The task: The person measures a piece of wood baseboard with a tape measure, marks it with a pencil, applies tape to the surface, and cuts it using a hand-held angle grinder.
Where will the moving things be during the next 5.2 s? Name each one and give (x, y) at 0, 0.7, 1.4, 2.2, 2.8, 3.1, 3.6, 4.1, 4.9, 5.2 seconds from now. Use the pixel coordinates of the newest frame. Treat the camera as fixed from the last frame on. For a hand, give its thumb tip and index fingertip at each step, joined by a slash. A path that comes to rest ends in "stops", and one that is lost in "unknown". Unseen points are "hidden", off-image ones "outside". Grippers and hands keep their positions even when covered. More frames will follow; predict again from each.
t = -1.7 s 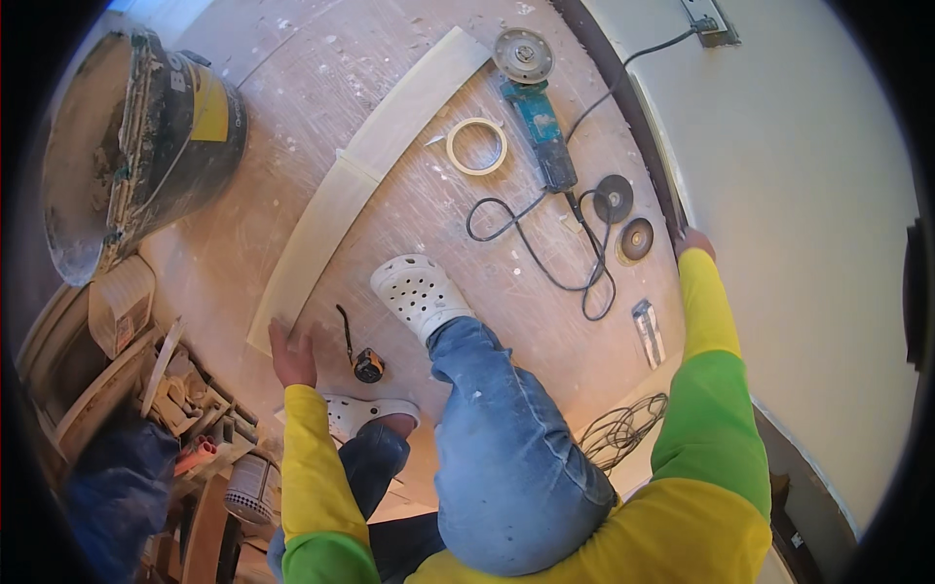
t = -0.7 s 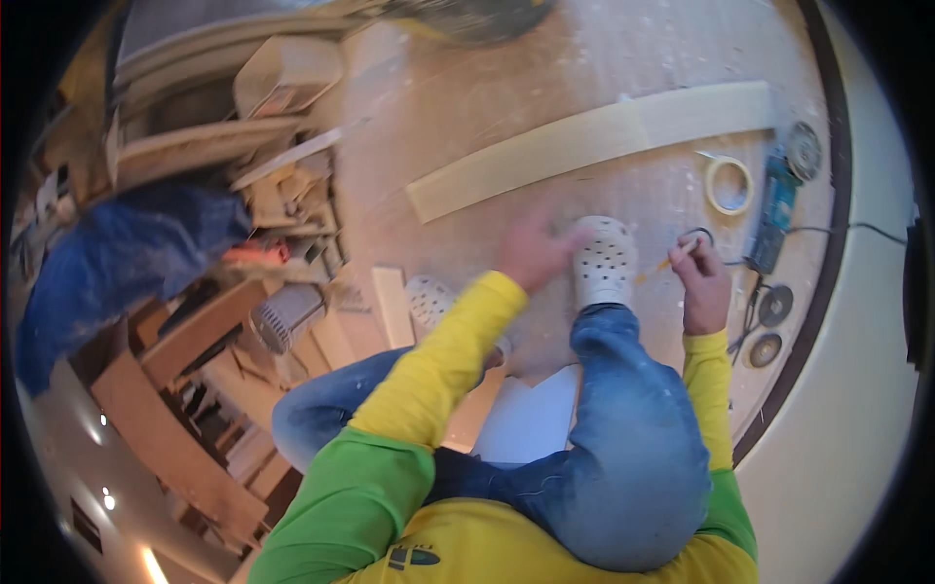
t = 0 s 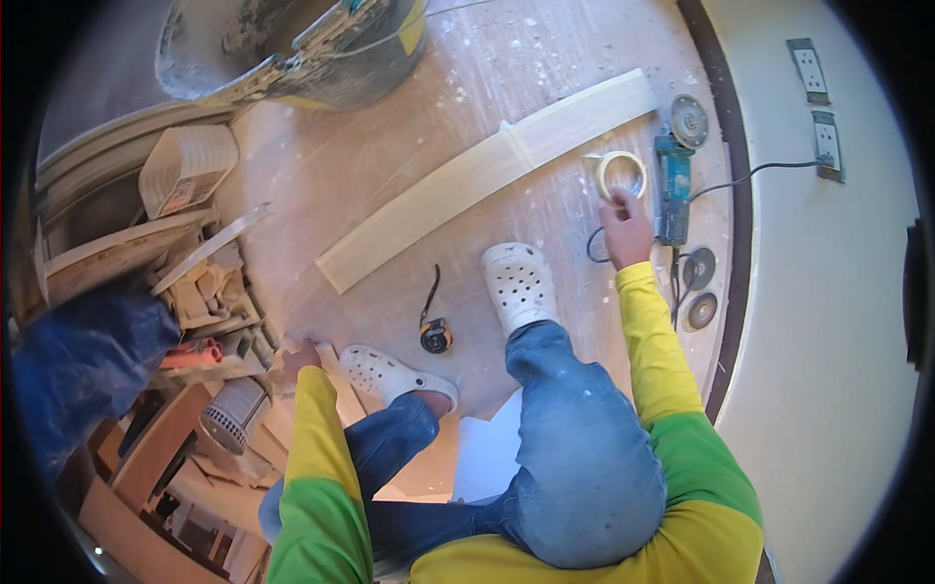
long pale baseboard plank: (446, 194) (456, 179) (359, 233) (462, 109) (443, 120) (443, 120) (443, 120) (443, 120) (415, 142) (406, 146)
teal angle grinder: (676, 175) (673, 169) (672, 170) (673, 170) (669, 175) (587, 174) (594, 165) (552, 149) (489, 109) (489, 112)
left hand: (303, 338)/(286, 346) (432, 232)/(410, 189) (299, 336)/(269, 307) (436, 153)/(416, 118) (473, 168)/(438, 127) (616, 231)/(583, 175) (586, 296)/(585, 203) (563, 267)/(549, 192) (467, 159)/(467, 121) (468, 152)/(460, 127)
right hand: (600, 205)/(613, 193) (654, 197)/(690, 189) (654, 198)/(690, 188) (655, 198)/(692, 191) (649, 211)/(679, 195) (593, 242)/(584, 197) (594, 218)/(575, 204) (550, 193)/(541, 178) (508, 169)/(524, 126) (505, 168)/(519, 126)

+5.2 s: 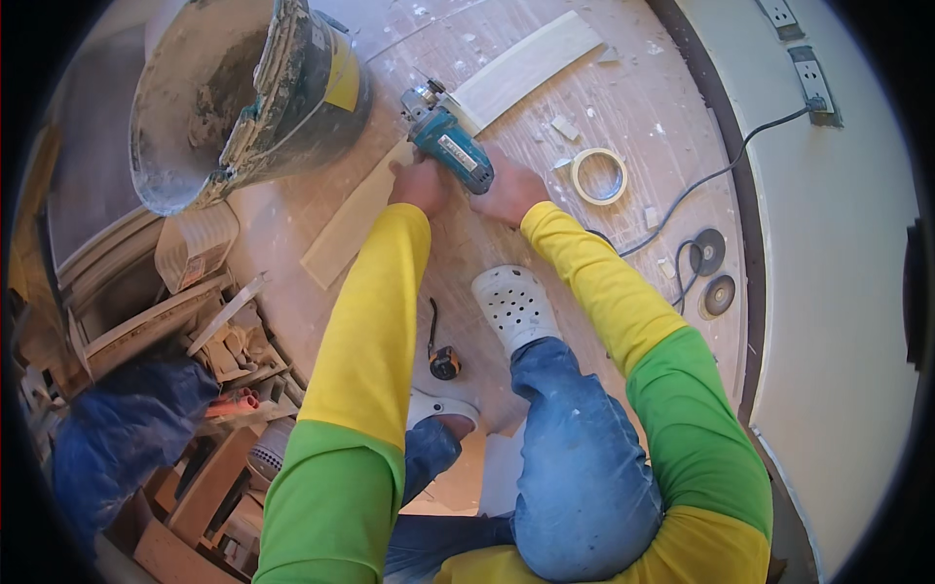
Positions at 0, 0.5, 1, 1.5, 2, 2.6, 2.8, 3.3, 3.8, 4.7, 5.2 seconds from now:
teal angle grinder: (450, 143) (448, 145) (448, 147) (447, 146) (450, 150) (462, 157) (463, 161) (471, 166) (477, 175) (477, 179) (448, 147)
left hand: (443, 184)/(432, 160) (444, 188)/(429, 160) (443, 187)/(427, 161) (424, 192)/(415, 161) (421, 197)/(417, 161) stops
right hand: (476, 196)/(483, 150) (478, 197)/(482, 150) (474, 198)/(484, 149) (475, 197)/(481, 150) (478, 202)/(486, 155) (487, 210)/(496, 159) (488, 216)/(496, 164) (495, 222)/(505, 169) (500, 228)/(508, 176) (501, 231)/(508, 179) (473, 197)/(481, 155)

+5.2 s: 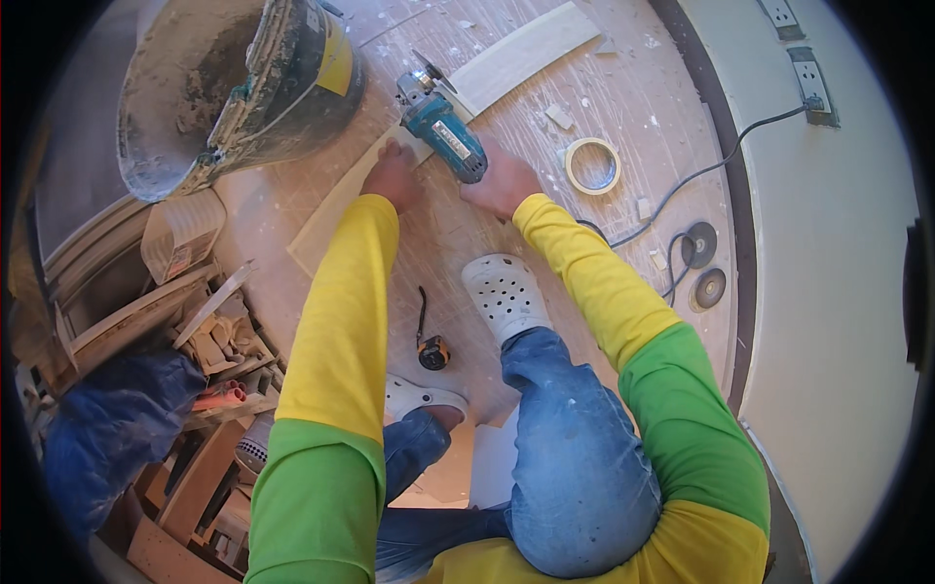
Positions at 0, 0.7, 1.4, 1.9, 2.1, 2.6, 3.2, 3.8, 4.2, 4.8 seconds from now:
long pale baseboard plank: (351, 187) (368, 172) (363, 185) stops
teal angle grinder: (443, 133) (438, 134) (447, 141) (462, 154) (467, 160) (474, 168) (464, 151) (442, 131) (456, 145) (455, 145)
left hand: (414, 188)/(410, 150) (385, 221)/(362, 192) (354, 282)/(321, 243) stops
right hand: (467, 184)/(476, 142) (462, 187)/(472, 140) (468, 193)/(479, 145) (485, 210)/(496, 158) (489, 214)/(499, 158) (495, 221)/(505, 170) (488, 206)/(496, 158) (463, 184)/(474, 138) (482, 202)/(491, 155) (478, 199)/(488, 152)

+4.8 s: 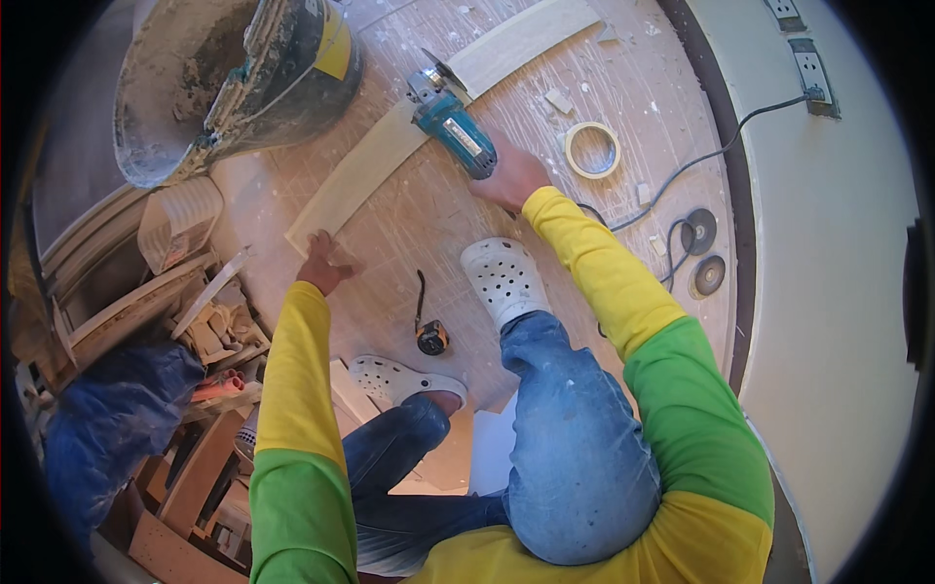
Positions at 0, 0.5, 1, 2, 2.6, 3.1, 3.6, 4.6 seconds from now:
long pale baseboard plank: (362, 168) (362, 169) (362, 169) (366, 167) (385, 144) (373, 131) (370, 136) (369, 167)
teal angle grinder: (453, 128) (450, 124) (459, 134) (468, 147) (516, 154) (538, 148) (532, 152) (475, 186)
left hand: (358, 271)/(319, 230) (359, 270)/(319, 231) (359, 270)/(319, 230) (355, 272)/(317, 231) (367, 197)/(345, 162) (333, 197)/(332, 171) (332, 201)/(330, 174) (470, 278)/(442, 230)
right hand: (477, 182)/(486, 136) (475, 179)/(486, 133) (484, 190)/(495, 142) (489, 200)/(497, 149) (530, 221)/(549, 162) (541, 217)/(566, 164) (542, 221)/(567, 166) (508, 251)/(511, 191)

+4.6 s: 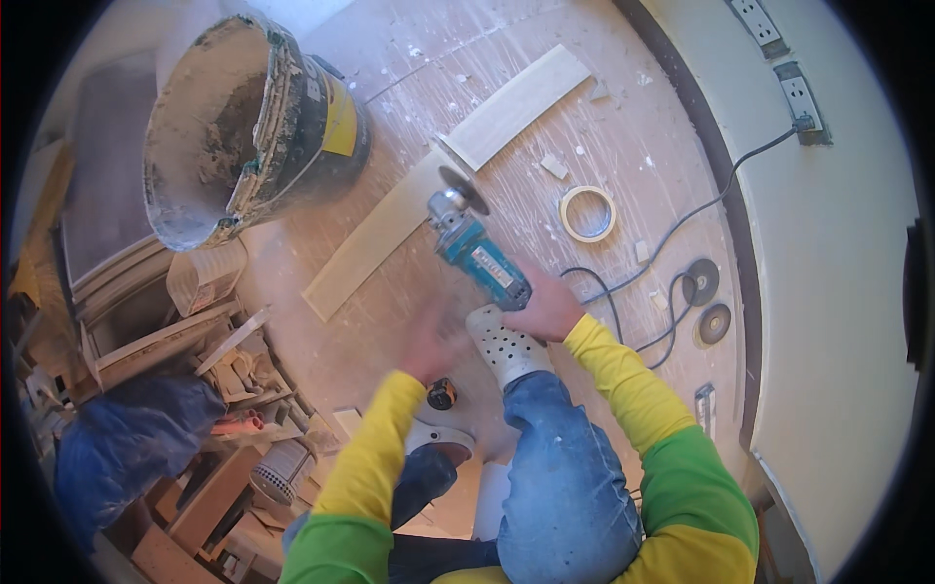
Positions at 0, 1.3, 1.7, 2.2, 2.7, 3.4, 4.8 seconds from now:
short pale baseboard offcut: (516, 105) (516, 105) (516, 105) (530, 92) (597, 40) (655, 93) (655, 93)
teal angle grinder: (476, 254) (500, 252) (498, 259) (498, 262) (498, 262) (508, 257) hidden
left hand: (474, 340)/(448, 294) (429, 468)/(407, 424) (428, 458)/(403, 413) (424, 453)/(399, 411) (420, 452)/(396, 412) (464, 492)/(451, 450) (299, 492)/(260, 419)
right hand: (505, 316)/(510, 258) (543, 284)/(526, 247) (549, 298)/(532, 251) (498, 121)/(477, 107) (599, 77)/(618, 48) (522, 272)/(529, 224) (647, 435)/(702, 341)

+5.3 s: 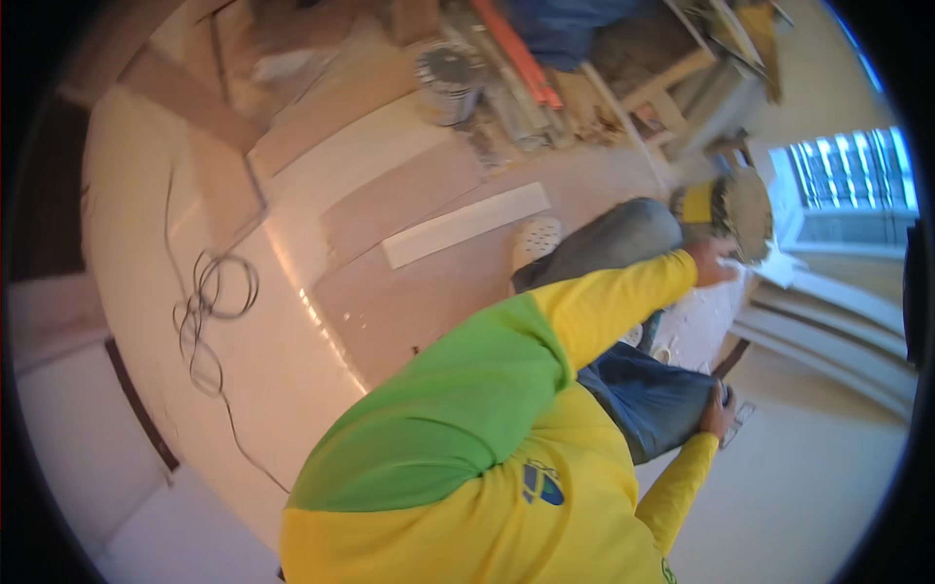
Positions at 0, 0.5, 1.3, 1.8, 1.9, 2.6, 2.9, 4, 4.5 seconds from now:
pale baseboard piece: (466, 223) (474, 218) (486, 210) (479, 212) (475, 207) (471, 101) (444, 87) (712, 157) (683, 144)
left hand: (735, 279)/(731, 243) (698, 144)/(711, 144) (466, 243)/(450, 203) (460, 238)/(446, 205) (456, 236)/(440, 204) (481, 169)/(451, 121) (470, 164)/(430, 112) (662, 176)/(687, 129) (641, 170)/(655, 120)
right hand: (718, 384)/(727, 385) (710, 385)/(717, 389) (737, 323)/(735, 328) (749, 249)/(724, 272) (749, 240)/(722, 251) (722, 238)/(720, 235) (732, 232)/(714, 249) (738, 291)/(730, 289) (730, 259)/(723, 260)

